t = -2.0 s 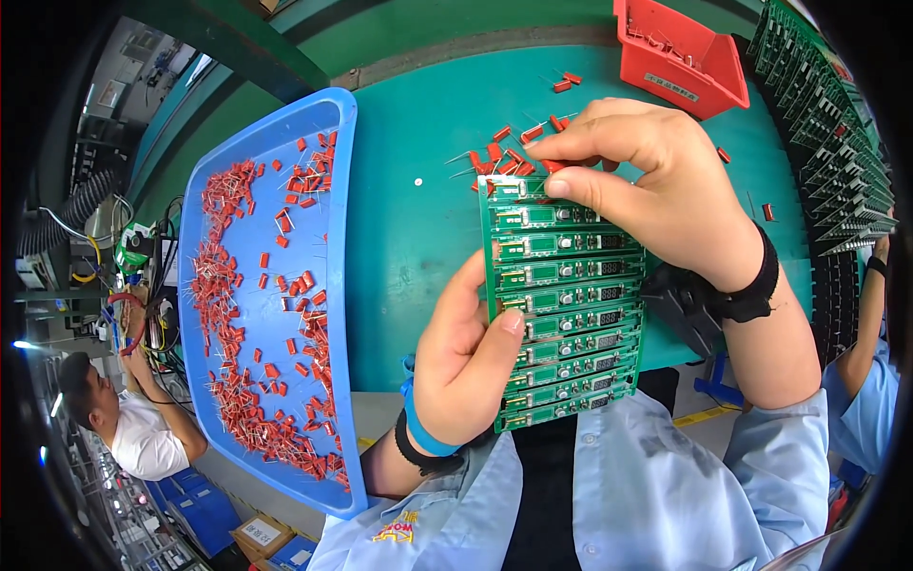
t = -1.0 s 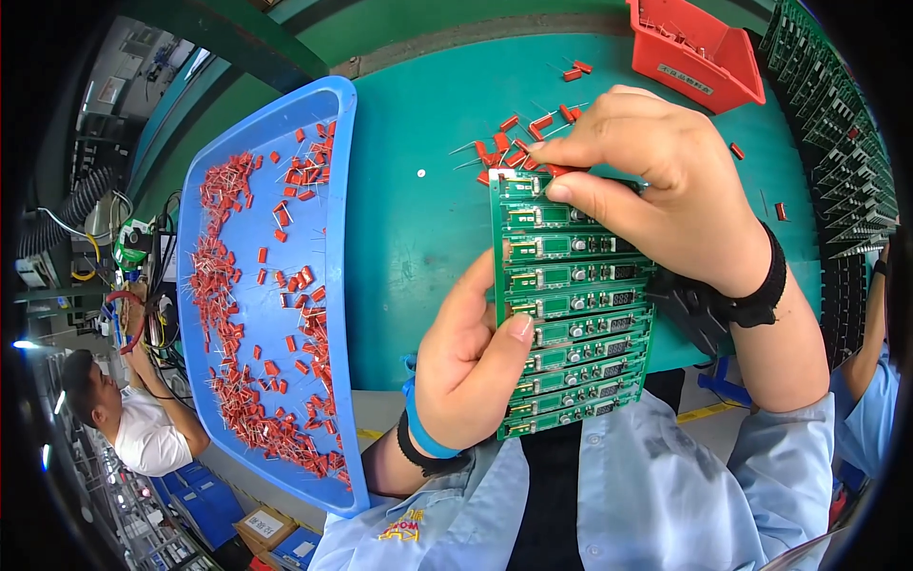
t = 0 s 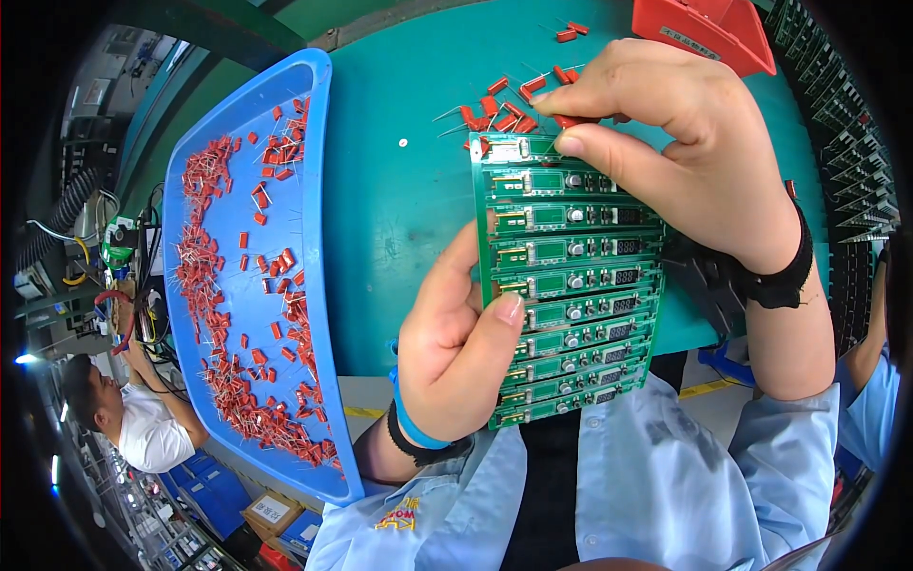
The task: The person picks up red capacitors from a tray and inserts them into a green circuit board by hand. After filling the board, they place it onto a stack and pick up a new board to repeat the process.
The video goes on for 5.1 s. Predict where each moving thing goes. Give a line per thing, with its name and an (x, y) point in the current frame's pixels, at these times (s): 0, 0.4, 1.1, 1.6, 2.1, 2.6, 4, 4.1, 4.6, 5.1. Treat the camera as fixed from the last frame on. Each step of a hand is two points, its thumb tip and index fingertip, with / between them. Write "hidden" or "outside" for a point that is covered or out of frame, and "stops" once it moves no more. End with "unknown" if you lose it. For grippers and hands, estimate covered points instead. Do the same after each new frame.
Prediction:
green circuit board panel: (571, 281) (570, 281) (566, 280) (557, 284) (556, 289) (563, 296) (635, 403) (637, 408) (624, 388) (593, 351)
red capacitor: (568, 121) (563, 121) (563, 127) (548, 131) (545, 150) (534, 155) (647, 230) (652, 234) (608, 212) (566, 191)
red capacitor: hidden hidden hidden hidden hidden (567, 94) (629, 110) (633, 108) (658, 113) (691, 121)
left hand: (516, 304)/(503, 202) (516, 305)/(501, 203) (514, 304)/(496, 207) (507, 307)/(486, 210) (505, 308)/(488, 212) (510, 319)/(496, 217) (567, 414)/(576, 288) (567, 419)/(576, 293) (542, 403)/(534, 287) (524, 368)/(508, 261)
right hand: (576, 142)/(553, 103) (570, 143)/(551, 106) (570, 147)/(548, 109) (554, 151)/(535, 117) (551, 168)/(528, 136) (546, 158)/(535, 147) (656, 108)/(650, 70) (660, 111)/(656, 76) (693, 99)/(677, 75) (699, 137)/(659, 105)

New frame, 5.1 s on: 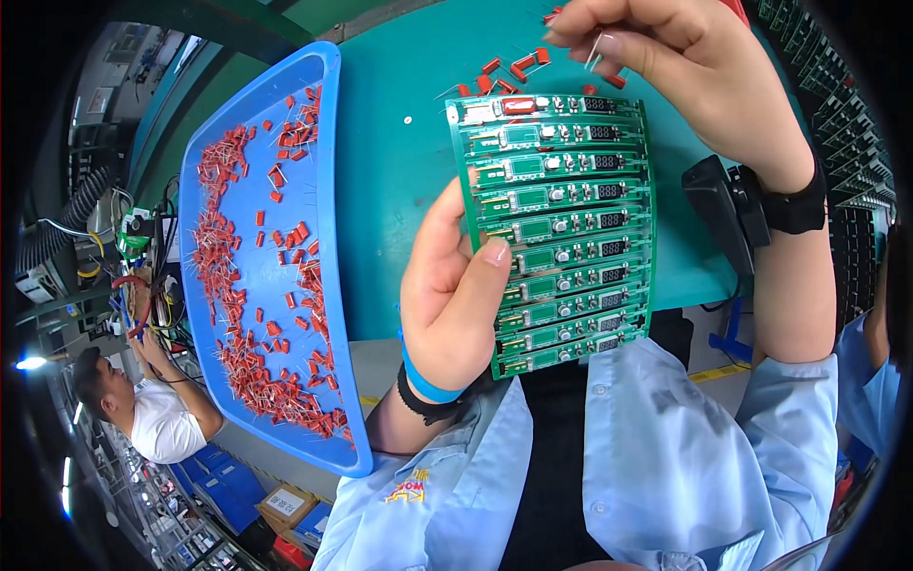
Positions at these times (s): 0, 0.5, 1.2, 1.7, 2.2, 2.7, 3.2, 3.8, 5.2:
green circuit board panel: (559, 231) (549, 233) (533, 232) (522, 232) (521, 230) (517, 229) (509, 230) hidden (539, 231)
red capacitor: (518, 106) (504, 117) (492, 125) (487, 126) (488, 127) (485, 128) (473, 129) hidden (479, 98)
red capacitor: (606, 47) (530, 126) (512, 131) hidden hidden hidden hidden (479, 157) (484, 139)
left hand: (501, 247)/(482, 162) (496, 246)/(476, 167) (487, 246)/(465, 173) (480, 246)/(453, 173) (478, 246)/(455, 174) (479, 249)/(452, 176) (475, 252)/(445, 178) unknown
right hand: (609, 54)/(575, 39) (528, 131)/(509, 106) (537, 148)/(522, 126) (530, 151)/(514, 133) (529, 159)/(517, 146) (520, 169)/(506, 156) (523, 165)/(512, 145) (516, 149)/(506, 124) (640, 58)/(632, 35)

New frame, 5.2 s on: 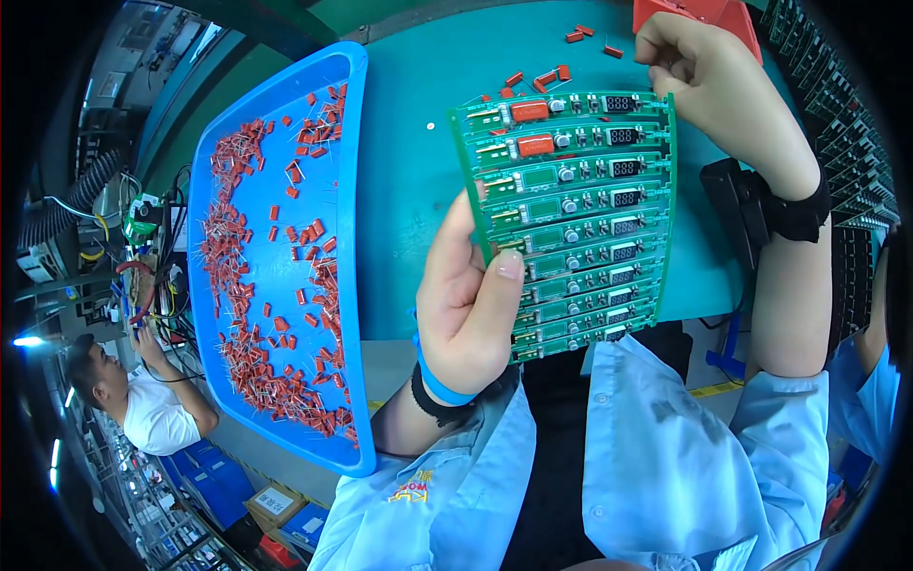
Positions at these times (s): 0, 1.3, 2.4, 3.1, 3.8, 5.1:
green circuit board panel: (573, 227) (565, 208) (567, 206) (575, 204) (552, 230) (538, 235)
red capacitor: (529, 111) (524, 104) (530, 106) (534, 102) (520, 123) (515, 138)
red capacitor: (535, 146) (529, 138) (534, 139) (539, 134) (521, 148) (519, 161)
red capacitor: hidden (638, 15) (612, 49) (588, 108) (549, 159) hidden
left hand: (515, 263)/(488, 170) (505, 249)/(480, 166) (508, 246)/(481, 162) (516, 242)/(486, 158) (507, 251)/(480, 171) (503, 256)/(476, 183)
right hand: (657, 85)/(651, 64) (633, 30)/(616, 9) (629, 81)/(598, 21) (612, 119)/(564, 51) (568, 169)/(540, 147) (547, 196)/(530, 184)

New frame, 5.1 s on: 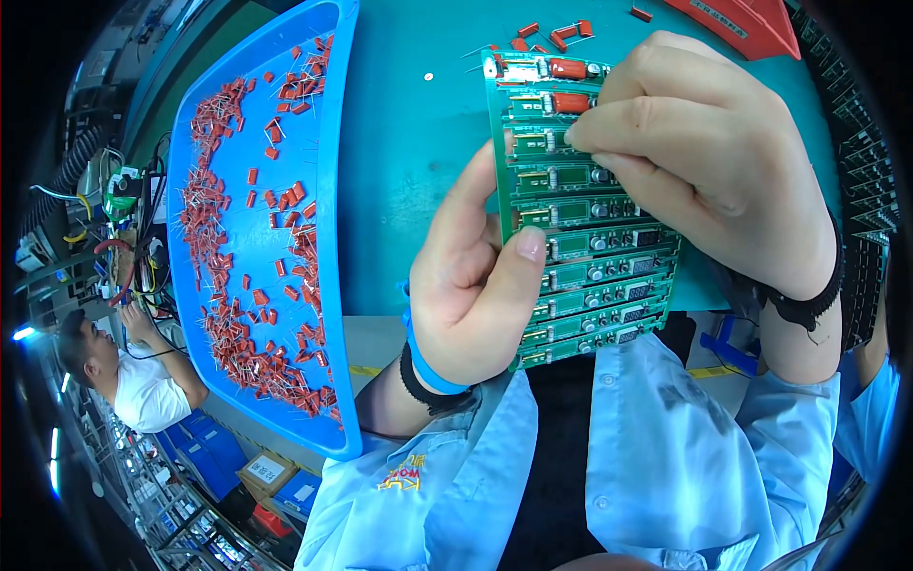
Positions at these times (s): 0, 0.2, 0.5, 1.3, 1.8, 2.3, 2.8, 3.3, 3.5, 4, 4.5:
green circuit board panel: (591, 213) (587, 211) (585, 208) (588, 214) (597, 206) (653, 195) (676, 201) (696, 200) (699, 199) (706, 195) (709, 210)
red capacitor: (568, 69) (564, 68) (564, 67) (567, 74) (570, 55) (627, 48) (645, 40) (669, 45) (667, 40) (661, 26) (669, 29)
red capacitor: (571, 103) (568, 101) (566, 102) (561, 107) (573, 94) (618, 89) (647, 85) (669, 90) (669, 83) (667, 65) (673, 71)
red capacitor: hidden hidden hidden hidden (576, 136) (628, 132) (649, 133) (672, 137) (671, 128) (670, 108) (679, 117)
left hand: (537, 239)/(501, 129) (533, 237)/(498, 131) (531, 238)/(492, 131) (538, 245)/(503, 135) (532, 246)/(498, 127) (579, 238)/(544, 103) (598, 246)/(567, 102) (615, 248)/(584, 102) unknown
right hand: (613, 158)/(597, 136) (614, 182)/(596, 151) (609, 175)/(599, 155) (598, 182)/(584, 150) (633, 124)/(612, 72) (664, 90)/(650, 33) (710, 50)/(665, 26) (731, 46)/(693, 36) (725, 56)/(694, 40) (804, 46)/(796, 39) (770, 54)/(762, 38)

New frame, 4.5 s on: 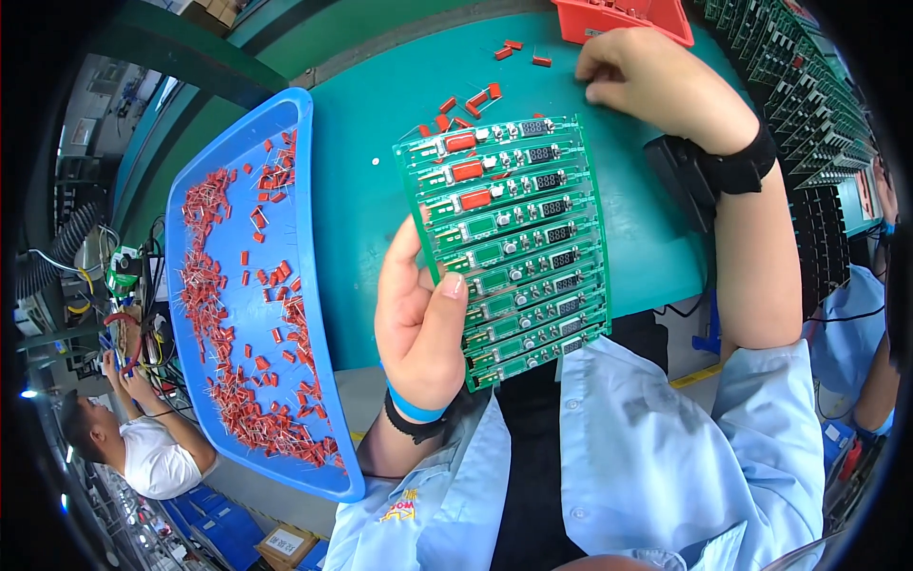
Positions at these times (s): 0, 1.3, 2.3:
green circuit board panel: (511, 250) (742, 239) (566, 260)
red capacitor: (459, 143) (712, 114) (524, 141)
red capacitor: (466, 171) (716, 147) (531, 166)
red capacitor: (475, 200) (718, 179) (538, 193)
red capacitor: hidden (757, 51) (589, 159)
left hand: (457, 283)/(424, 202) (728, 266)/(693, 175) (519, 266)/(490, 187)
right hand: (600, 85)/(593, 72) (775, 72)/(756, 56) (605, 157)/(579, 141)

